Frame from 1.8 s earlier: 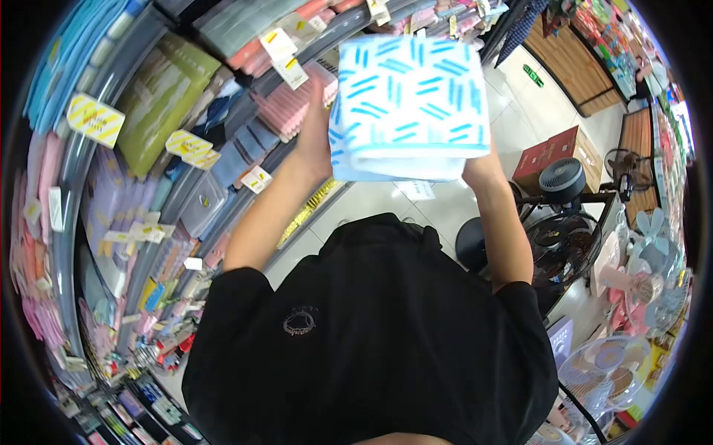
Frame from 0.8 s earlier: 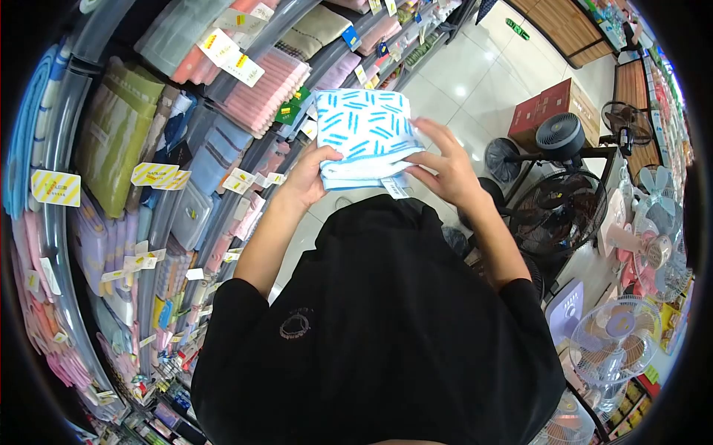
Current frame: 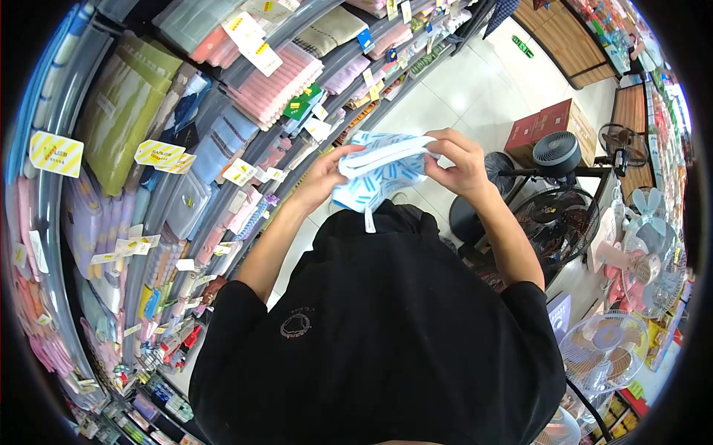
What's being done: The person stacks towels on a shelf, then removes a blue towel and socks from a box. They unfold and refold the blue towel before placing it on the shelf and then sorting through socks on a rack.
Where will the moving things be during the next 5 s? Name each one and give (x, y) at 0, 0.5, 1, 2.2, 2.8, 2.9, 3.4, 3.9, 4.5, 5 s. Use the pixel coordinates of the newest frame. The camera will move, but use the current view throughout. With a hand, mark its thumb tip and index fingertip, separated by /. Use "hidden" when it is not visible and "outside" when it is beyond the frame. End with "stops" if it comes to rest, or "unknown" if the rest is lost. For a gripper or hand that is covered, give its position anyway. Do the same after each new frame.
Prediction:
blue and white dash-patterned towel: (379, 167) (371, 169) (382, 144) (380, 163) (408, 135) (422, 116) (403, 130) (359, 145) (364, 140) (366, 163)
left hand: (347, 176)/(363, 149) (334, 162)/(334, 148) (345, 151)/(337, 139) (355, 165)/(344, 155) (364, 191)/(371, 156) (337, 173)/(350, 148) (308, 140)/(354, 122) (314, 144)/(360, 123) (311, 148)/(354, 132) (311, 134)/(361, 123)
right hand: (427, 156)/(430, 150) (423, 146)/(424, 136) (440, 136)/(433, 125) (409, 159)/(400, 133) (424, 121)/(405, 91) (499, 41)/(478, 11) (475, 81)/(472, 76) (369, 162)/(368, 148) (348, 179)/(344, 163) (391, 133)/(396, 118)

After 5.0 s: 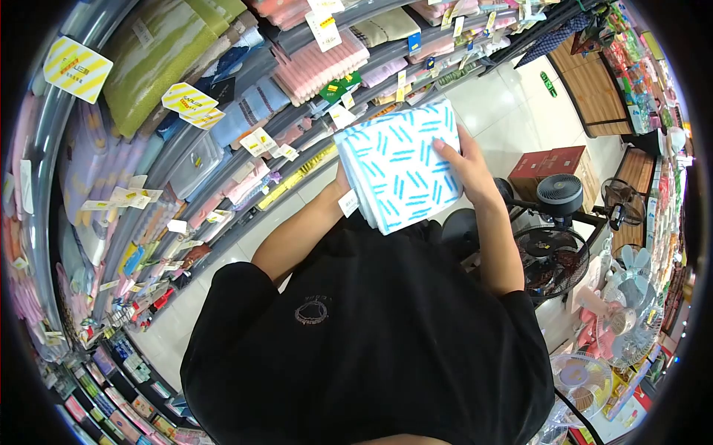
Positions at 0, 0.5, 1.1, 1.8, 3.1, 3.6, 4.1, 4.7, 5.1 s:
blue and white dash-patterned towel: (401, 165) (425, 162) (479, 168) (483, 146) (504, 71) (522, 62) (519, 68) (494, 83) (501, 84)
left hand: (354, 122)/(404, 124) (403, 150)/(407, 145) (484, 187)/(485, 167) (465, 124)/(469, 128) (499, 81)/(482, 63) (512, 55)/(504, 52) (524, 75)/(504, 57) (487, 90)/(476, 74) (477, 102)/(464, 84)
right hand: (434, 142)/(438, 128) (454, 151)/(461, 150) (493, 162)/(470, 151) (521, 164)/(491, 154) (524, 78)/(516, 66) (537, 62)/(527, 59) (532, 79)/(524, 57) (521, 94)/(516, 83) (528, 60)/(519, 62)

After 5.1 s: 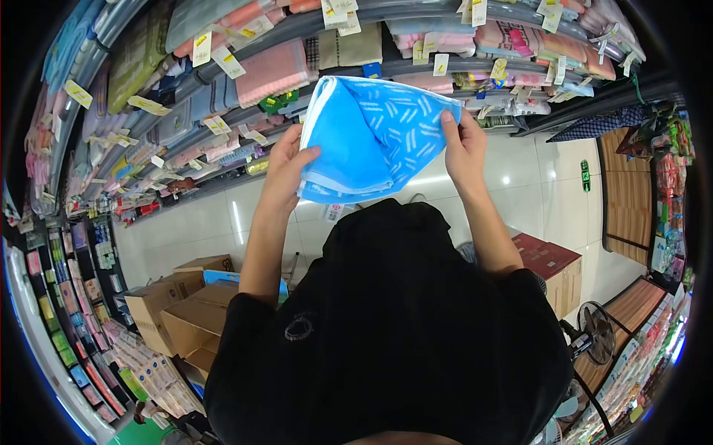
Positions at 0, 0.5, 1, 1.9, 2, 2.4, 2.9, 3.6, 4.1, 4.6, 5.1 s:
blue and white dash-patterned towel: (373, 137) (367, 133) (366, 138) (349, 134) (347, 134) (353, 133) (341, 111) (331, 115) (333, 126) (321, 132) (315, 131)
left hand: (321, 151)/(320, 129) (360, 156)/(354, 131) (352, 165)/(349, 134) (338, 153)/(329, 136) (340, 151)/(328, 136) (283, 153)/(293, 124) (292, 132)/(292, 102) (289, 129)/(287, 104) (287, 136)/(292, 122) (275, 145)/(285, 130) (264, 145)/(278, 127)
right hand: (443, 115)/(435, 115) (364, 174)/(379, 151) (373, 168)/(380, 147) (365, 159)/(362, 144) (366, 160)/(362, 145) (447, 108)/(444, 106) (378, 164)/(374, 154) (368, 149)/(370, 131) (373, 131)/(378, 124) (391, 147)/(389, 136) (399, 142)/(394, 131)

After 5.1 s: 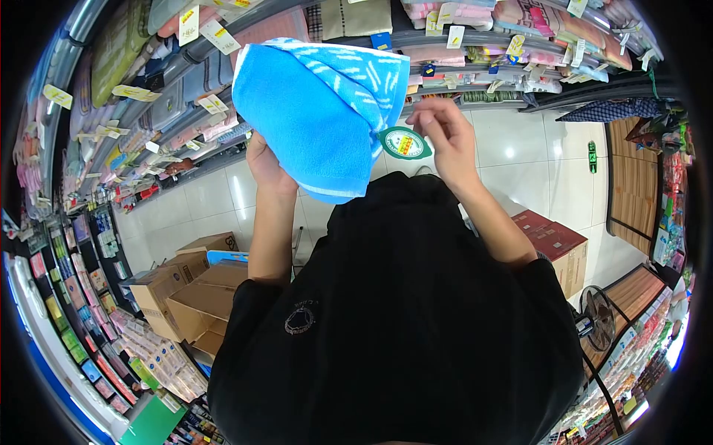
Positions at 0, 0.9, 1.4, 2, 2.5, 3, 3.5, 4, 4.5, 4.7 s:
blue and white dash-patterned towel: (323, 109) (342, 137) (349, 135) (390, 149) (377, 166) (326, 132) (331, 155) (243, 172) (202, 196) (192, 199)
left hand: (265, 127)/(280, 106) (254, 170)/(288, 137) (296, 144)/(296, 131) (294, 156)/(304, 150) (355, 151)/(379, 160) (297, 134)/(328, 134) (256, 172)/(272, 153) (193, 197)/(195, 180) (158, 221)/(153, 209) (156, 229)/(151, 222)
right hand: (419, 122)/(413, 109) (420, 81)/(384, 84) (399, 86)/(396, 98) (465, 115)/(458, 108) (395, 9)/(399, 2) (435, 138)/(425, 122) (400, 74)/(392, 78) (268, 96)/(274, 64) (216, 117)/(215, 99) (224, 114)/(218, 96)

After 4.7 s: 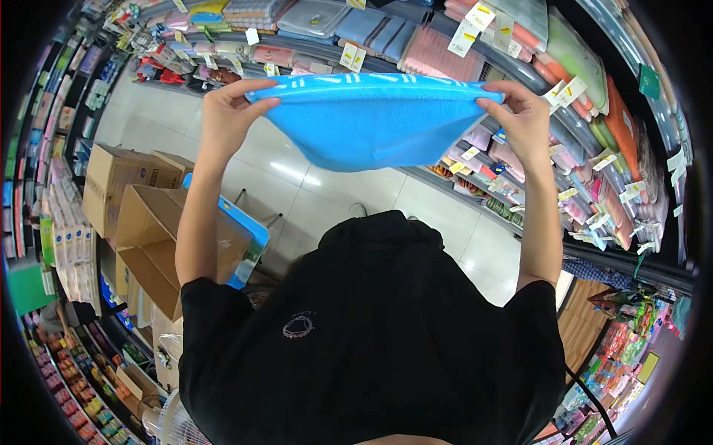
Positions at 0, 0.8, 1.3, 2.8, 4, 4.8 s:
blue and white dash-patterned towel: (373, 117) (405, 153) (412, 117) (384, 116) (400, 169) (433, 192)
left hand: (275, 100)/(275, 88) (269, 124)/(317, 109) (303, 138)/(301, 118) (303, 100)/(312, 103) (324, 122)/(376, 143) (416, 166)/(418, 154)
right hand: (481, 102)/(483, 87) (514, 137)/(470, 127) (513, 123)/(507, 109) (456, 83)/(444, 86) (416, 127)/(409, 122) (469, 182)/(453, 180)

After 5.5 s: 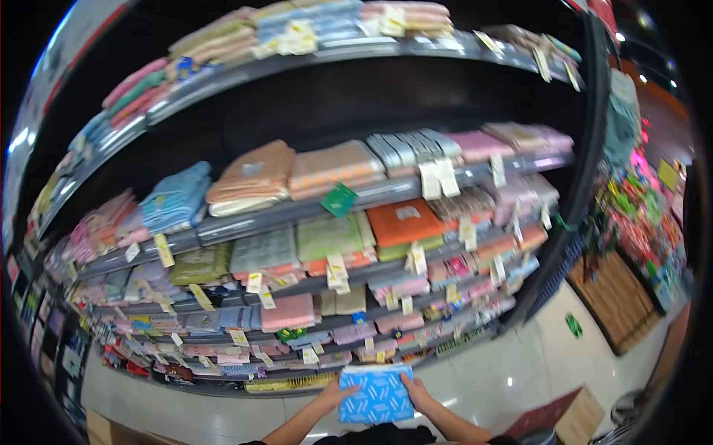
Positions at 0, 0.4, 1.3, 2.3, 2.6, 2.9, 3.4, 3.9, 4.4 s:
blue and white dash-patterned towel: (375, 395) (370, 394) (322, 420) (204, 437) (181, 426) (128, 377) (106, 352) (77, 322) (81, 282)
left hand: (358, 387)/(355, 376) (349, 391)/(348, 383) (297, 414)/(303, 410) outside/(199, 444) (173, 432)/(171, 432) (115, 382)/(121, 383) (85, 359)/(96, 355) (66, 328)/(73, 326) (72, 279)/(75, 277)
right hand: (402, 374)/(394, 383) (403, 383)/(404, 385) (349, 391)/(337, 402) (205, 428)/(204, 418) (183, 416)/(182, 409) (135, 367)/(136, 369) (111, 342)/(111, 350) (82, 318)/(84, 316) (83, 272)/(86, 272)

